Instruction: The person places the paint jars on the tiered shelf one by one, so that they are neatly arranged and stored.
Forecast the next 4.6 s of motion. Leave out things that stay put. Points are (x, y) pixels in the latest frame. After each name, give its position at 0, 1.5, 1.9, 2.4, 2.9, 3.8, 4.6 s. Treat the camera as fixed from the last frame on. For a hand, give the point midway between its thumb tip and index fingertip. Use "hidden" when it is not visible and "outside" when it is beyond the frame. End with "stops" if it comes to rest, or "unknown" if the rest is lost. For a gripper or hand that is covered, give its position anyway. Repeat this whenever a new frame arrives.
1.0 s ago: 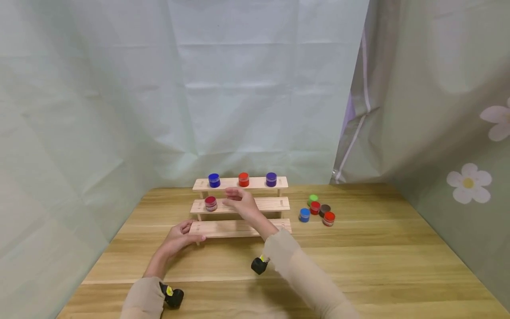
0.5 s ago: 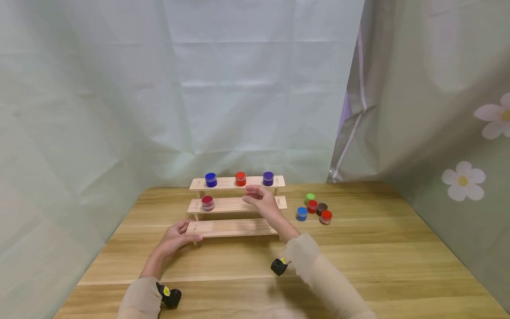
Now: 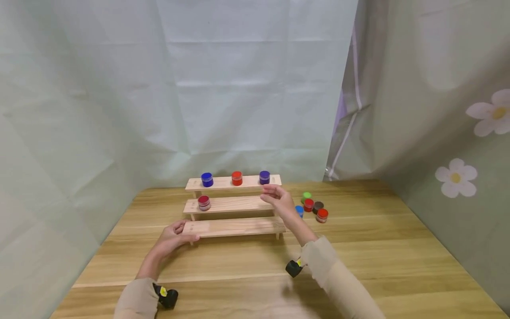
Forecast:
orange-red paint jar: (322, 215) (322, 215) (322, 215) (322, 215) (322, 215) (324, 215) (312, 206)
right hand: (253, 192) (303, 198) (314, 201) (320, 208) (315, 212) (315, 213) (304, 202)

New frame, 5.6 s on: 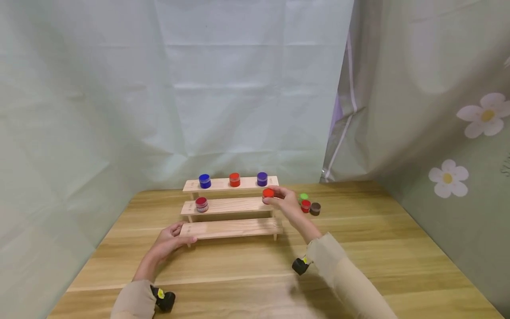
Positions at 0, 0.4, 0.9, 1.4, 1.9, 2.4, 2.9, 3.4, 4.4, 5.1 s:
orange-red paint jar: (269, 196) (255, 195) (241, 199) (236, 202) stops
right hand: (257, 194) (243, 192) (229, 197) (224, 199) (222, 200) (224, 199) (234, 198) (256, 200) (290, 203) (287, 210)

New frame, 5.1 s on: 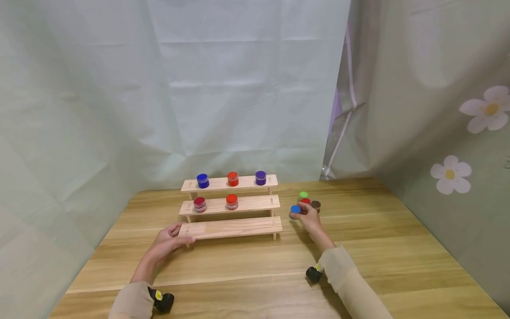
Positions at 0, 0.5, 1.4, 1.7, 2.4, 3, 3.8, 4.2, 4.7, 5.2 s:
light blue paint jar: (296, 212) (296, 211) (295, 205) (290, 200) (270, 199) (263, 200) stops
right hand: (287, 209) (287, 209) (286, 202) (281, 196) (260, 196) (253, 197) (253, 197) (254, 197) (263, 195) (279, 192)

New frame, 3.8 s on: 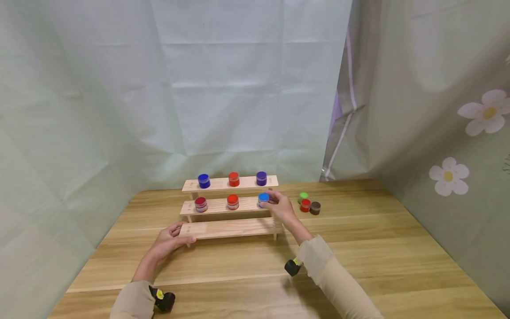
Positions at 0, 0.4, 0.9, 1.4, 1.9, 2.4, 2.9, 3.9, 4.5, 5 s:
right hand: (254, 198) (255, 198) (264, 196) (279, 192) (296, 196) (308, 198) (310, 203) (308, 206) stops

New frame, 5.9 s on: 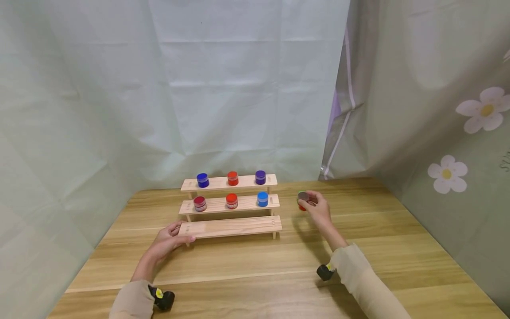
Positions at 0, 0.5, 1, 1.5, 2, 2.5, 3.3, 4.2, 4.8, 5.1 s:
dark brown paint jar: (303, 198) (290, 196) (273, 201) (260, 207) (245, 214) (235, 221) (215, 225) (201, 227) stops
right hand: (295, 197) (280, 195) (263, 199) (250, 207) (235, 213) (224, 219) (203, 225) (190, 226) stops

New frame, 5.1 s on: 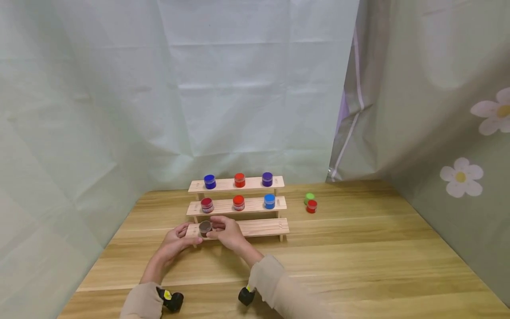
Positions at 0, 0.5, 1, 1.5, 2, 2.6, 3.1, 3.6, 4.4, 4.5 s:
right hand: (199, 227) (208, 224) (214, 219) (228, 209) (255, 201) (286, 192) (306, 195) (309, 200) (304, 204) (304, 204)

